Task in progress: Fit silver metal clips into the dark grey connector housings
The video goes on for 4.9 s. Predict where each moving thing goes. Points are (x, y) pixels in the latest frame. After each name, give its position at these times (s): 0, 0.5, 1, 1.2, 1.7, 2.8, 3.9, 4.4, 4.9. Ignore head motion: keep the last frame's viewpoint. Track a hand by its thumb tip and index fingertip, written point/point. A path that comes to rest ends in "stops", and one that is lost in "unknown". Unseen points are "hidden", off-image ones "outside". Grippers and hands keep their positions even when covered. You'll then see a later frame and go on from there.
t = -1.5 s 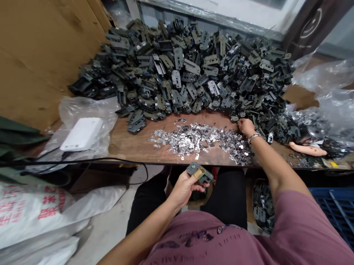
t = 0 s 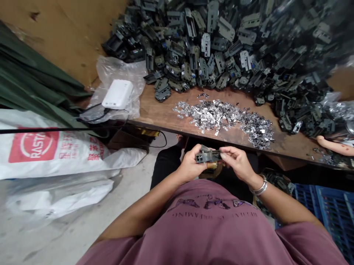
dark grey connector housing: hidden hidden hidden hidden hidden hidden hidden (211, 80) (198, 132)
silver metal clip: hidden hidden (225, 128) (226, 136) (213, 151) hidden hidden hidden hidden
left hand: (217, 165)/(211, 153) (211, 157)/(214, 154) (205, 148)/(213, 148) (208, 154)/(213, 147) (216, 160)/(215, 145) (215, 168)/(210, 154) (201, 151)/(196, 159) (213, 153)/(210, 154) (204, 134)/(200, 130)
right hand: (219, 155)/(218, 151) (220, 150)/(215, 146) (227, 131)/(226, 133) (224, 139)/(227, 141) (215, 154)/(213, 156) (213, 161)/(209, 158) (223, 108)/(222, 105) (208, 85)/(213, 75) (203, 132)/(202, 128)

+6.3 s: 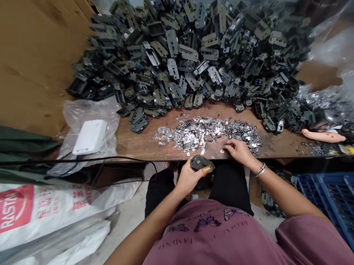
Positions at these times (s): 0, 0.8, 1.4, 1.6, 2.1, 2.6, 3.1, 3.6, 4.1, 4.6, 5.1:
dark grey connector housing: (202, 164) (204, 167) (203, 173) (203, 173) (203, 176) (202, 178) (201, 177) (199, 175) (197, 178) (203, 177) (202, 173)
silver metal clip: (224, 147) (216, 163) (211, 169) (212, 169) (211, 170) hidden hidden hidden hidden hidden hidden
silver metal clip: hidden hidden hidden hidden hidden hidden hidden hidden (222, 149) (211, 162) (205, 168)
left hand: (211, 168)/(204, 163) (213, 177)/(207, 165) (212, 180)/(206, 170) (211, 180)/(202, 173) (213, 184)/(203, 177) (213, 186)/(203, 174) (210, 189)/(203, 172) (203, 172)/(204, 167) (202, 168)/(200, 168) (208, 173)/(206, 164) (208, 179)/(203, 173)
right hand: (225, 147)/(224, 146) (221, 167)/(215, 168) (216, 172)/(211, 174) (218, 171)/(213, 171) (218, 174)/(210, 172) (223, 176)/(217, 167) (213, 172)/(208, 164) (217, 143)/(217, 143) (228, 149)/(225, 148) (213, 162)/(215, 160) (208, 171)/(203, 173)

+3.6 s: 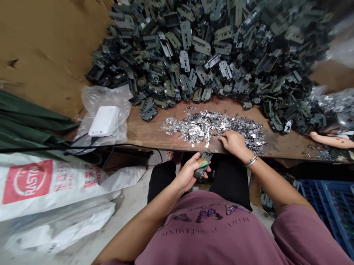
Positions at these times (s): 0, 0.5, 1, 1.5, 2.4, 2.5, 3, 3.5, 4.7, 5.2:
dark grey connector housing: (202, 166) (200, 168) (206, 167) (205, 164) (187, 170) (185, 170) hidden hidden hidden hidden
dark grey connector housing: hidden hidden hidden hidden hidden hidden (220, 94) (214, 98) (203, 157) (204, 167)
silver metal clip: hidden (226, 144) (215, 154) (208, 160) hidden hidden hidden hidden hidden hidden
silver metal clip: hidden hidden hidden hidden hidden hidden hidden hidden (214, 154) (213, 166)
left hand: (207, 162)/(207, 159) (206, 160)/(203, 160) (211, 165)/(210, 156) (211, 171)/(207, 164) unknown
right hand: (222, 138)/(222, 139) (232, 145)/(230, 144) (217, 155)/(218, 153) (211, 163)/(206, 164) (213, 163)/(210, 163) (215, 156)/(211, 156) (218, 99)/(222, 90) (218, 104)/(218, 102) (219, 154)/(217, 155) (220, 168)/(215, 169)

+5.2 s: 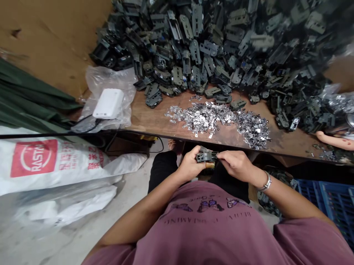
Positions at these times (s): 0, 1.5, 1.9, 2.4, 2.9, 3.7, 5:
dark grey connector housing: (206, 156) (205, 159) (201, 160) (202, 160) (193, 159) (209, 152) (187, 162)
silver metal clip: hidden hidden hidden hidden (225, 131) (213, 150) hidden
left hand: (214, 164)/(210, 153) (214, 166)/(206, 156) (210, 168)/(202, 159) (207, 160)/(207, 153) (199, 149)/(197, 148) (214, 161)/(213, 149) (181, 146)/(189, 151)
right hand: (222, 158)/(217, 158) (218, 158)/(216, 154) (212, 160)/(209, 155) (213, 151)/(209, 148) (228, 134)/(226, 135) (214, 152)/(216, 152) (215, 157)/(212, 156)

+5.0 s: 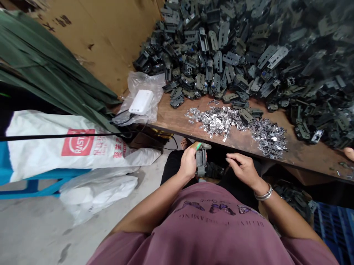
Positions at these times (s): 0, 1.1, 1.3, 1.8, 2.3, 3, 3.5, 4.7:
dark grey connector housing: (246, 116) (218, 150) (217, 151) (203, 148) (203, 153) (208, 164) (210, 167) (208, 172)
silver metal clip: hidden hidden hidden (247, 144) (229, 152) (219, 163) hidden hidden
left hand: (198, 143)/(204, 150) (228, 153)/(227, 149) (227, 151)/(224, 151) (213, 149)/(210, 147) (212, 163)/(205, 153) (216, 174)/(210, 162) (216, 178)/(209, 169) (217, 181)/(211, 170)
right hand: (229, 159)/(226, 157) (233, 150)/(231, 157) (253, 141)/(252, 142) (250, 144)/(250, 145) (232, 154)/(231, 154) (224, 169)/(217, 166) (224, 171)/(217, 167) (217, 171)/(215, 166)

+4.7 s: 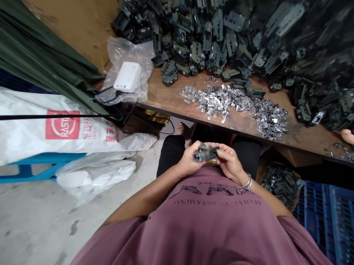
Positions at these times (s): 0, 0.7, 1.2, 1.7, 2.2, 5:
dark grey connector housing: (206, 153) (194, 170) (172, 153) (173, 146) (174, 156) (175, 151)
cardboard box of housings: (213, 153) (213, 153) (213, 153) (205, 146) (200, 147) (197, 145)
left hand: (215, 161)/(208, 151) (200, 170)/(204, 165) (173, 153)/(175, 147) (176, 144)/(177, 144) (176, 151)/(176, 152) (176, 149)/(177, 150)
right hand: (215, 151)/(213, 147) (204, 164)/(200, 156) (209, 152)/(211, 151) (213, 155)/(215, 157) (212, 154)/(211, 154) (198, 153)/(198, 153)

